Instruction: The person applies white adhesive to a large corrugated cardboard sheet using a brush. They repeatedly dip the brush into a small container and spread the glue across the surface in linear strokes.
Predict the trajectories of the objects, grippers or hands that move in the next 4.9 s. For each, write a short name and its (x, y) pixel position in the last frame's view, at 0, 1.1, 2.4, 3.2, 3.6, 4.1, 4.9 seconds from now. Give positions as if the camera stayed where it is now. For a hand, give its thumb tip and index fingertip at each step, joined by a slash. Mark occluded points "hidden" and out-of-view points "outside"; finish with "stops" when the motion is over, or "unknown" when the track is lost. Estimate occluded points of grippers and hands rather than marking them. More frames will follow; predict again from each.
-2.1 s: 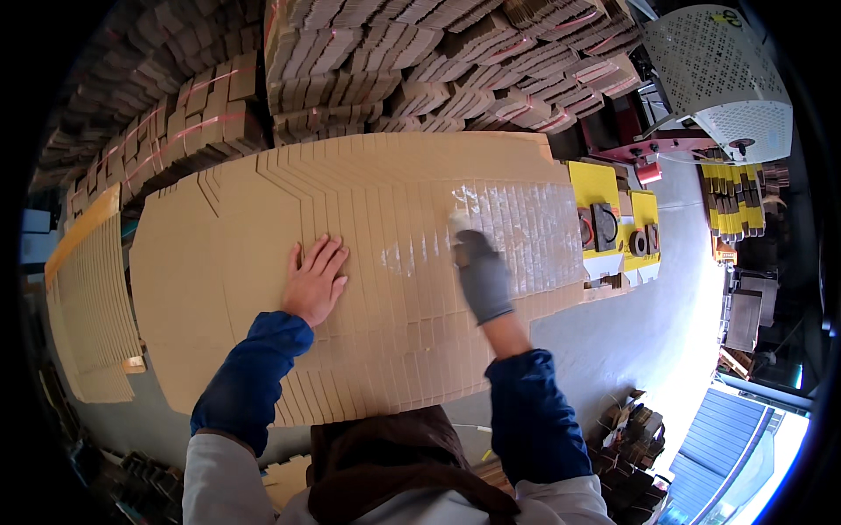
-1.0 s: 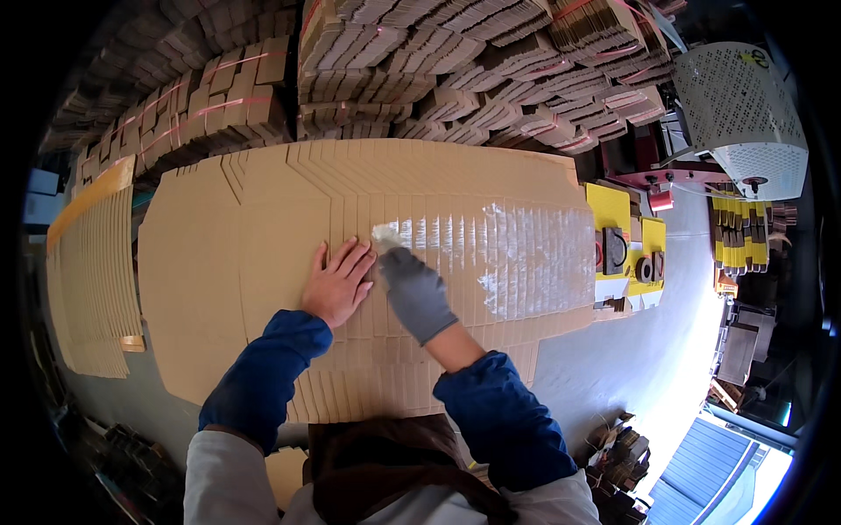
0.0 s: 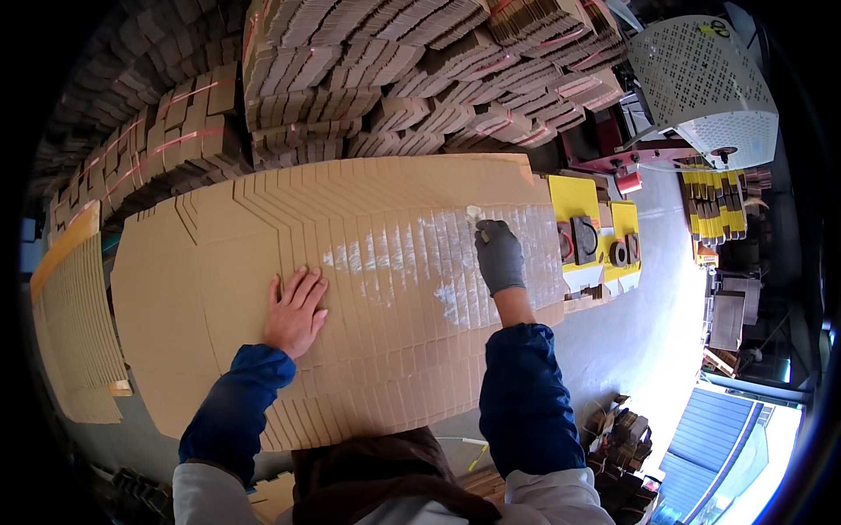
small glue brush: (477, 220) (376, 236) (463, 250) (439, 294) (447, 276) (454, 302) (467, 327)
right hand: (469, 236)/(470, 229) (386, 250)/(387, 245) (446, 265)/(447, 258) (434, 317)/(434, 312) (431, 300)/(433, 291) (448, 326)/(448, 319) (451, 352)/(451, 346)

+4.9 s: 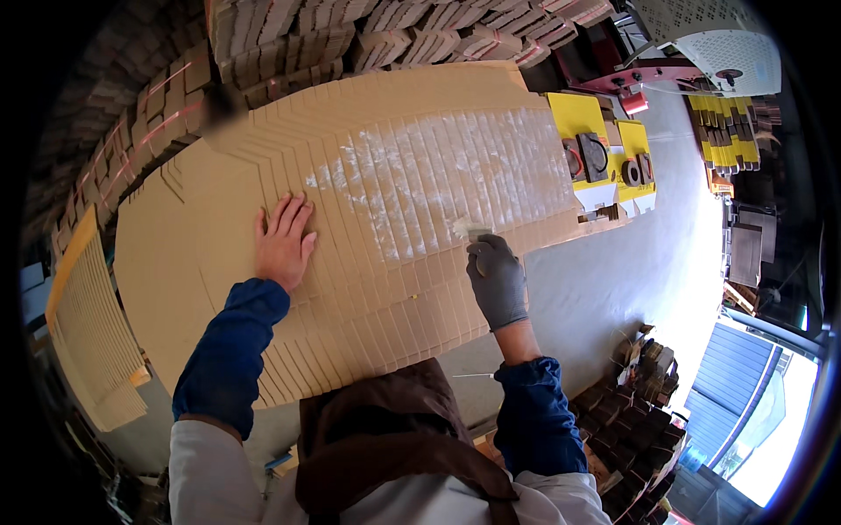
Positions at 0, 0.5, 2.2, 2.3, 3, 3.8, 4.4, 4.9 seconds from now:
small glue brush: (474, 235) (449, 243) (518, 142) (523, 139) (530, 114) (527, 113) (508, 109) (483, 109)
right hand: (461, 265)/(460, 258) (453, 274)/(450, 266) (521, 155)/(522, 151) (520, 150)/(521, 147) (533, 110)/(533, 110) (527, 106)/(528, 107) (511, 105)/(513, 107) (474, 106)/(478, 107)

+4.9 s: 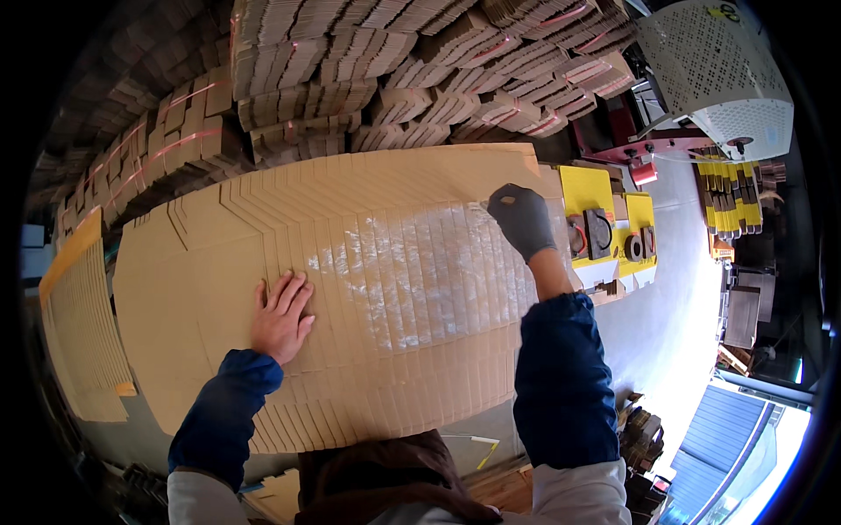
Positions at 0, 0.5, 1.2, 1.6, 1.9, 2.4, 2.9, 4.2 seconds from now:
small glue brush: (490, 205) (403, 225) (468, 340) (526, 326) (529, 319) (531, 316) (556, 282) (527, 217)
left hand: (308, 319)/(308, 287) (308, 316)/(306, 286) (299, 309)/(302, 280) (296, 309)/(300, 280) (294, 309)/(298, 279) (290, 311)/(294, 280) (289, 313)/(293, 282) (293, 317)/(289, 288)
right hand: (481, 201)/(486, 201) (415, 226)/(416, 223) (484, 359)/(484, 348) (520, 349)/(521, 340) (520, 344)/(522, 336) (535, 336)/(535, 328) (546, 295)/(548, 292) (531, 230)/(534, 225)

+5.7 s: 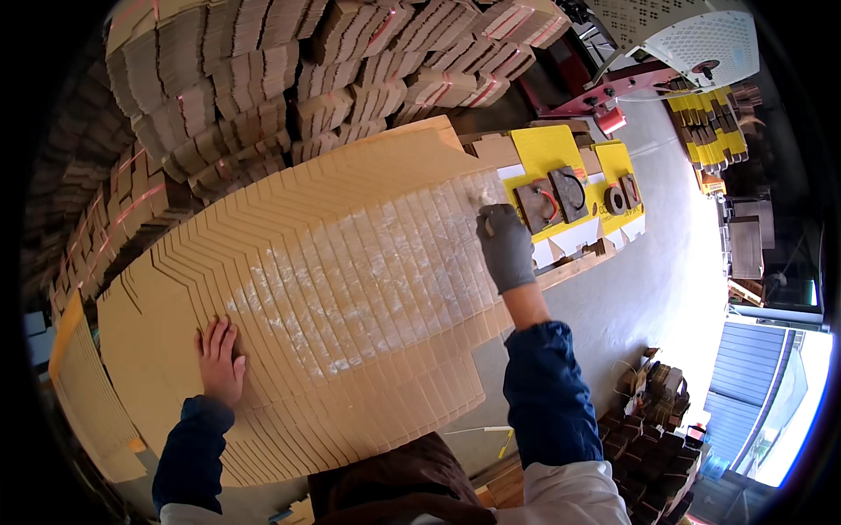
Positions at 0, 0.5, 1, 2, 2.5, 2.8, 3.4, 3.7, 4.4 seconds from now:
small glue brush: (484, 205) (449, 198) (459, 237) (498, 280) (524, 239) (542, 237) (417, 261) (388, 246) (254, 290)
left hand: (239, 356)/(232, 329) (239, 357)/(232, 328) (240, 353)/(232, 325) (234, 356)/(230, 325) (235, 354)/(231, 324) (240, 350)/(235, 321) (252, 350)/(242, 321) stops
right hand: (473, 224)/(476, 222) (440, 219)/(443, 214) (458, 257)/(461, 256) (486, 311)/(489, 304) (515, 257)/(517, 254) (536, 246)/(537, 247) (407, 280)/(409, 275) (379, 272)/(385, 270) (267, 299)/(273, 294)

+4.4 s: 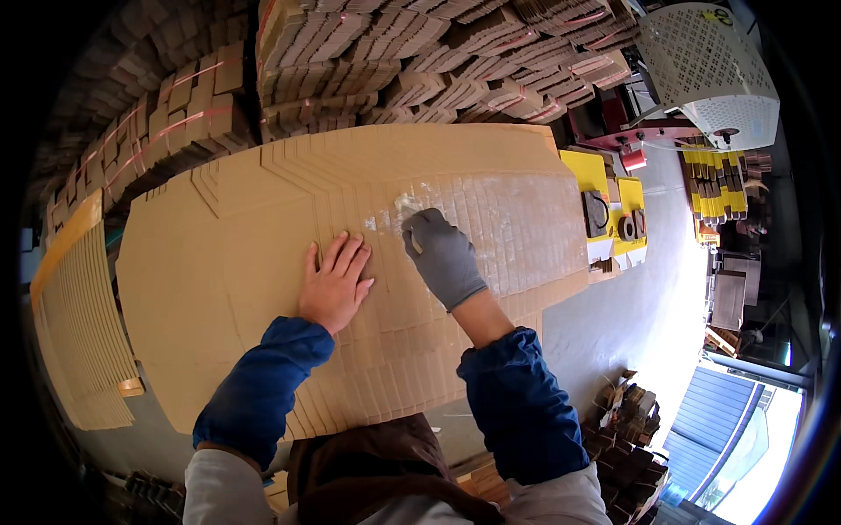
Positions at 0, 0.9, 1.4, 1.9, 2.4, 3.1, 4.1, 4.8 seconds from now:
small glue brush: (409, 214) (435, 187) (479, 184) (423, 190) (390, 213) (471, 260) (467, 257) (451, 313)
right hand: (425, 224)/(427, 222) (451, 176)/(450, 179) (478, 176)/(479, 179) (429, 179)/(433, 182) (411, 202)/(414, 201) (465, 284)/(466, 281) (462, 276)/(461, 270) (473, 336)/(468, 328)

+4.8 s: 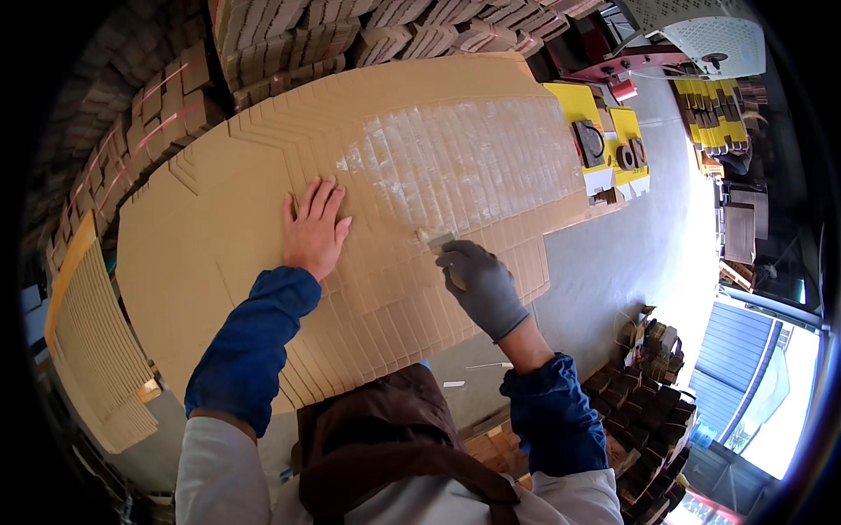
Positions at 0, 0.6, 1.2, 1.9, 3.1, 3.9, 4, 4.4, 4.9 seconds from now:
small glue brush: (439, 243) (454, 238) (449, 186) (523, 135) (517, 206) (595, 176) (596, 174) (553, 144) (565, 128)
right hand: (466, 264)/(460, 256) (478, 260)/(473, 252) (467, 205)/(466, 198) (518, 146)/(517, 140) (522, 232)/(519, 223) (586, 188)/(586, 183) (591, 186)/(591, 182) (551, 165)/(549, 158) (565, 143)/(564, 139)

